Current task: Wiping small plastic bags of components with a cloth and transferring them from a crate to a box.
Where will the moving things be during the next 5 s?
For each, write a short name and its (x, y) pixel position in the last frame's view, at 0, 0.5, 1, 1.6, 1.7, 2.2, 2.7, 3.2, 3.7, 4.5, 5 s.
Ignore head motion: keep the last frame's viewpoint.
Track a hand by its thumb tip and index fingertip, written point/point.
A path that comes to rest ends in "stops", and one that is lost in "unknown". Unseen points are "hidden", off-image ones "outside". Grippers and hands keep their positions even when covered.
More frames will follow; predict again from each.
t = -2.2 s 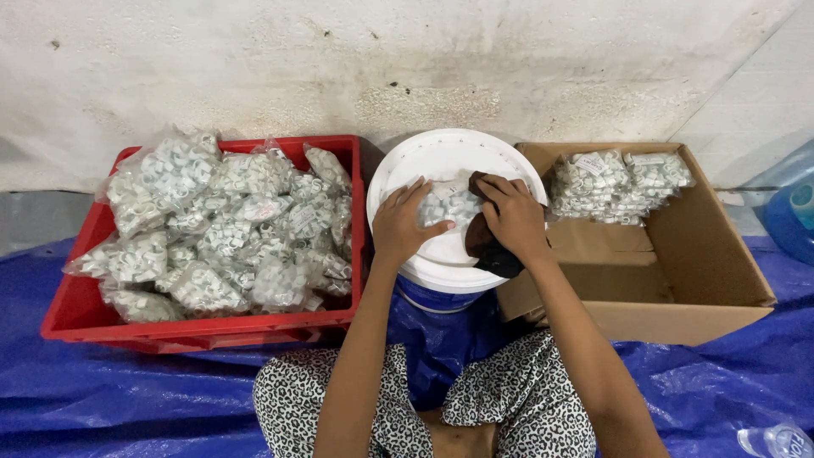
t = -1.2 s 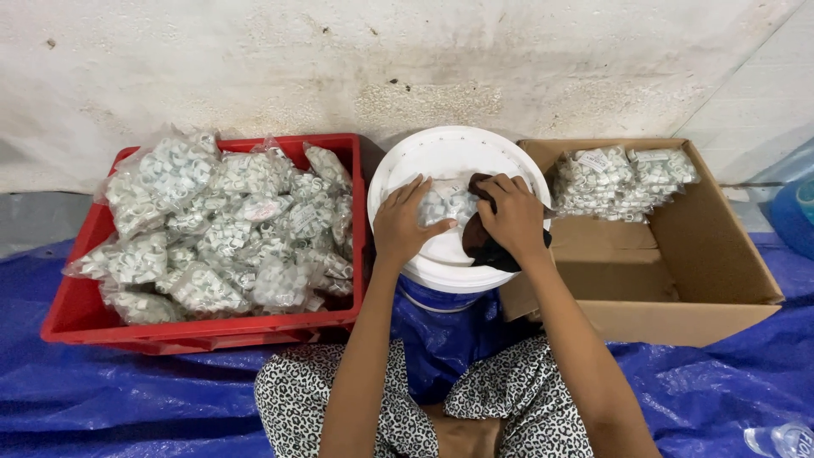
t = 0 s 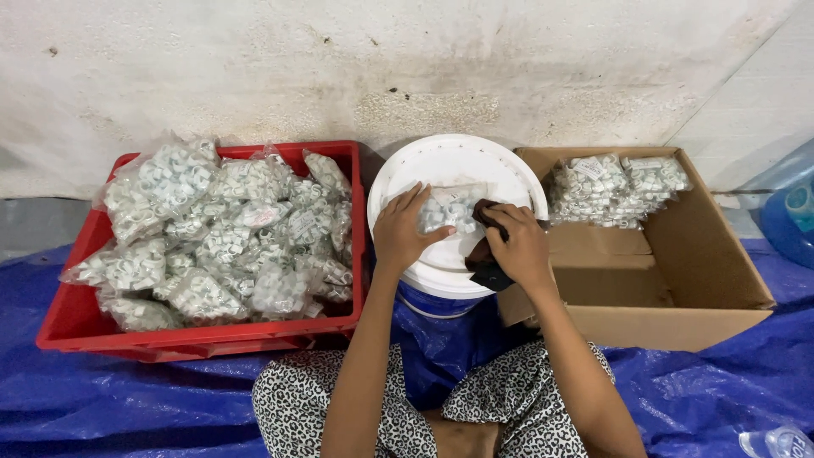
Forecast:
dark brown cloth: (490, 246) (488, 245) (482, 245) (473, 248) (467, 250) (455, 251) (453, 251) (468, 251) (457, 251) stops
left hand: (457, 229)/(429, 187) (455, 238)/(434, 188) (456, 237)/(434, 187) (456, 236)/(434, 187) (457, 237)/(434, 186) (451, 234)/(433, 185) (440, 236)/(433, 186) (455, 238)/(436, 186) (446, 234)/(434, 185) (454, 234)/(432, 185) (452, 231)/(431, 185)
right hand: (492, 224)/(484, 211) (492, 220)/(488, 206) (484, 228)/(476, 210) (475, 233)/(474, 210) (464, 238)/(467, 211) (465, 235)/(466, 214) (444, 247)/(436, 226) (476, 237)/(486, 212) (453, 244)/(451, 221) (470, 238)/(474, 213) (461, 238)/(458, 218)

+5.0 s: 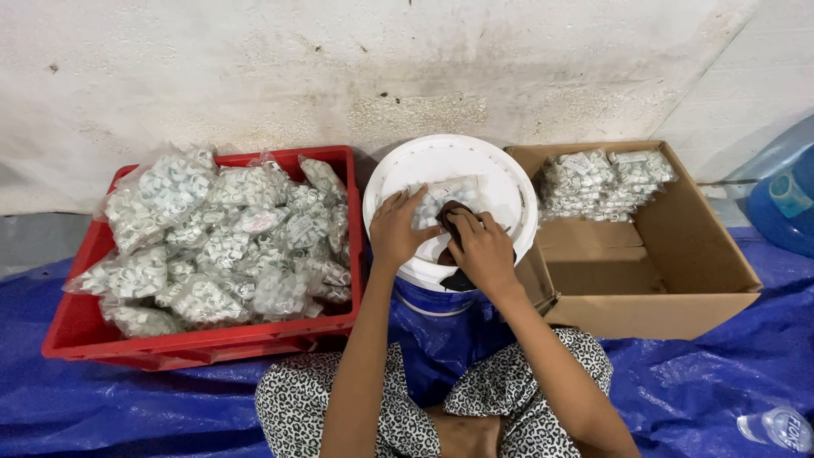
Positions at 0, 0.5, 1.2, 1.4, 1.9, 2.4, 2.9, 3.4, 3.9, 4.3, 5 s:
right hand: (456, 236)/(452, 217) (460, 236)/(451, 218) (468, 232)/(469, 211) (450, 238)/(448, 217) (446, 237)/(441, 220) (473, 233)/(469, 213) (477, 230)/(476, 213) (479, 228)/(478, 210) (472, 237)/(467, 217) (464, 238)/(456, 222) (472, 232)/(470, 213)

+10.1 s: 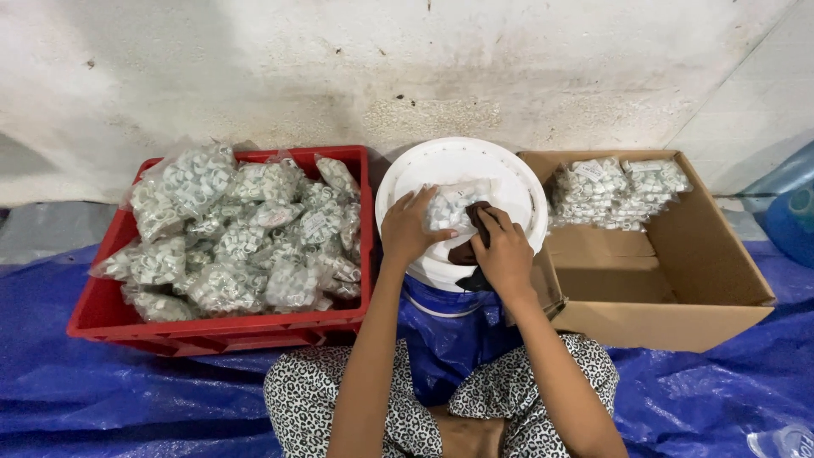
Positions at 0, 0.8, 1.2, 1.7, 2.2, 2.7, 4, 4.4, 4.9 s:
right hand: (479, 235)/(478, 214) (484, 231)/(485, 210) (480, 238)/(477, 215) (481, 232)/(482, 210) (478, 234)/(477, 213) (480, 233)/(481, 211) (469, 237)/(460, 217) (475, 234)/(473, 210) (474, 236)/(473, 211)

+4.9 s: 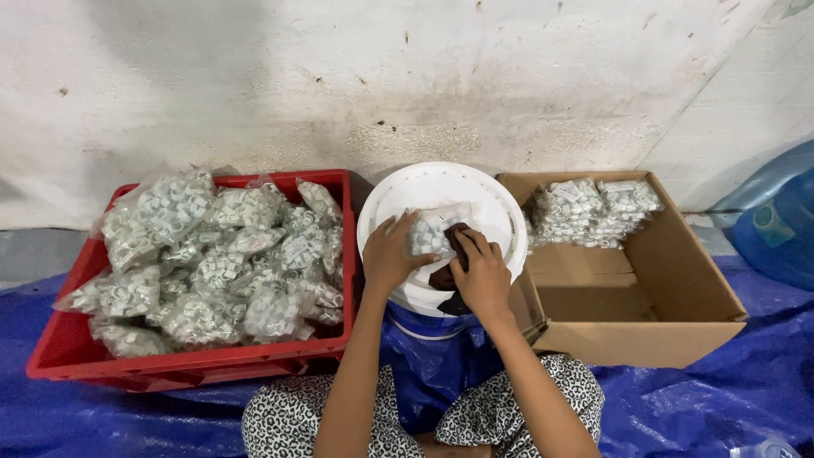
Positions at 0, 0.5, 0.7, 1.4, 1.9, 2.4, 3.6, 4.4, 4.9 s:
right hand: (458, 260)/(457, 236) (459, 261)/(454, 236) (456, 265)/(449, 242) (455, 263)/(450, 238) (442, 261)/(434, 239) (446, 263)/(437, 239) (448, 267)/(438, 244) (449, 264)/(441, 241) (459, 257)/(461, 230)

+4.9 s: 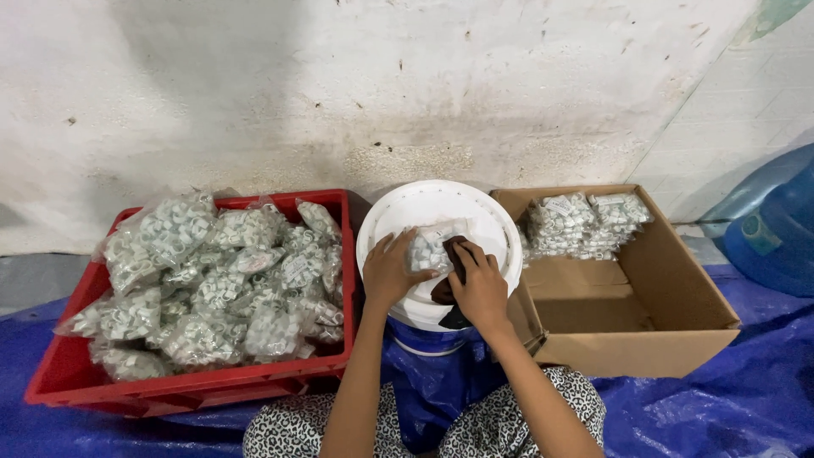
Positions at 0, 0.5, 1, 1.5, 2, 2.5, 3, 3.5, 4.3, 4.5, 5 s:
right hand: (455, 273)/(456, 246) (453, 281)/(451, 255) (447, 284)/(437, 261) (442, 273)/(440, 244) (461, 265)/(460, 238) (451, 264)/(445, 239) (458, 264)/(449, 242) (459, 266)/(451, 246) (463, 265)/(464, 241) (457, 271)/(452, 249) (456, 271)/(448, 254)

